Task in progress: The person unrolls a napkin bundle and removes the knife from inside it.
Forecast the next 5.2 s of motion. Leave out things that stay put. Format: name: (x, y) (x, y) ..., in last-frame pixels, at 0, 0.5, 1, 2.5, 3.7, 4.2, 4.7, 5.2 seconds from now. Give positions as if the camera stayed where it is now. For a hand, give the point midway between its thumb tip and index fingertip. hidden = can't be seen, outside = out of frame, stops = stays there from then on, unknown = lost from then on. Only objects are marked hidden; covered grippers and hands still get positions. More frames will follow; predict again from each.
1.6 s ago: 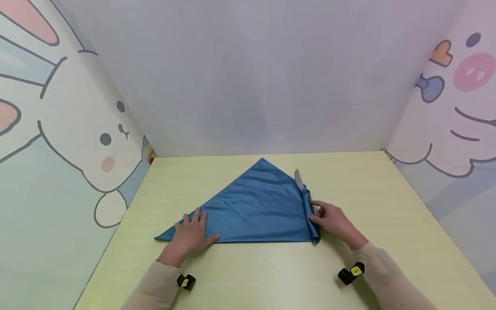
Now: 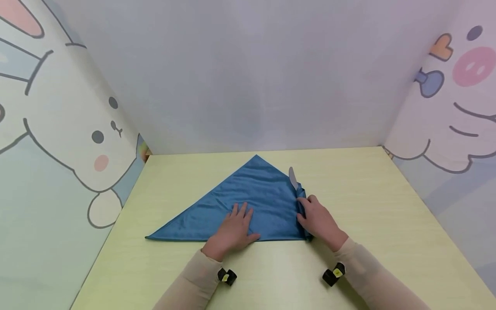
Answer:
silver table knife: (295, 184) (297, 185) (303, 184) (307, 188) stops
right hand: (300, 209) (306, 208) (312, 207) (311, 214) (315, 213) (316, 213) (318, 210) (320, 209)

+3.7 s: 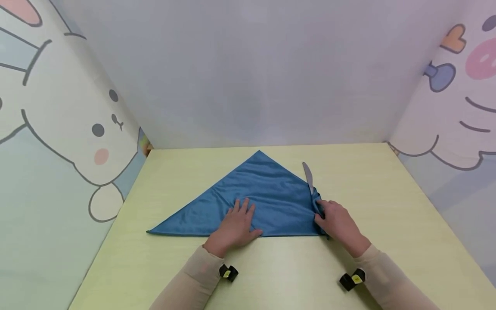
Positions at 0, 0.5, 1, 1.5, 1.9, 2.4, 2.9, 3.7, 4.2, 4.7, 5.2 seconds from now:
right hand: (319, 210) (320, 210) (322, 207) (324, 206) (323, 206) (328, 207) (328, 207) (325, 206) (324, 208) (327, 208) (332, 206)

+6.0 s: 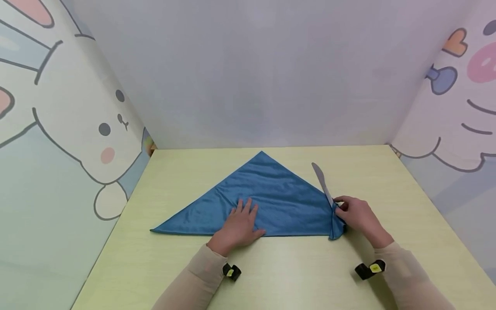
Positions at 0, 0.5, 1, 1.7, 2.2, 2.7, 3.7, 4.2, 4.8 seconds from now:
right hand: (339, 207) (341, 207) (342, 218) (329, 234) (328, 227) (338, 219) (371, 223) (375, 227) (367, 220)

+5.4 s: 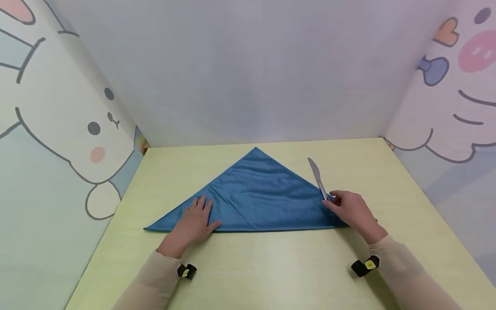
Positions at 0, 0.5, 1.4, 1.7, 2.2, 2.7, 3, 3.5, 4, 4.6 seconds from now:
silver table knife: (320, 184) (319, 183) (316, 183) (316, 183) (315, 183) (306, 183) (316, 173) (335, 169) (332, 170) hidden
right hand: (329, 201) (330, 203) (329, 200) (328, 199) (326, 197) (324, 196) (330, 189) (344, 181) (340, 181) unknown

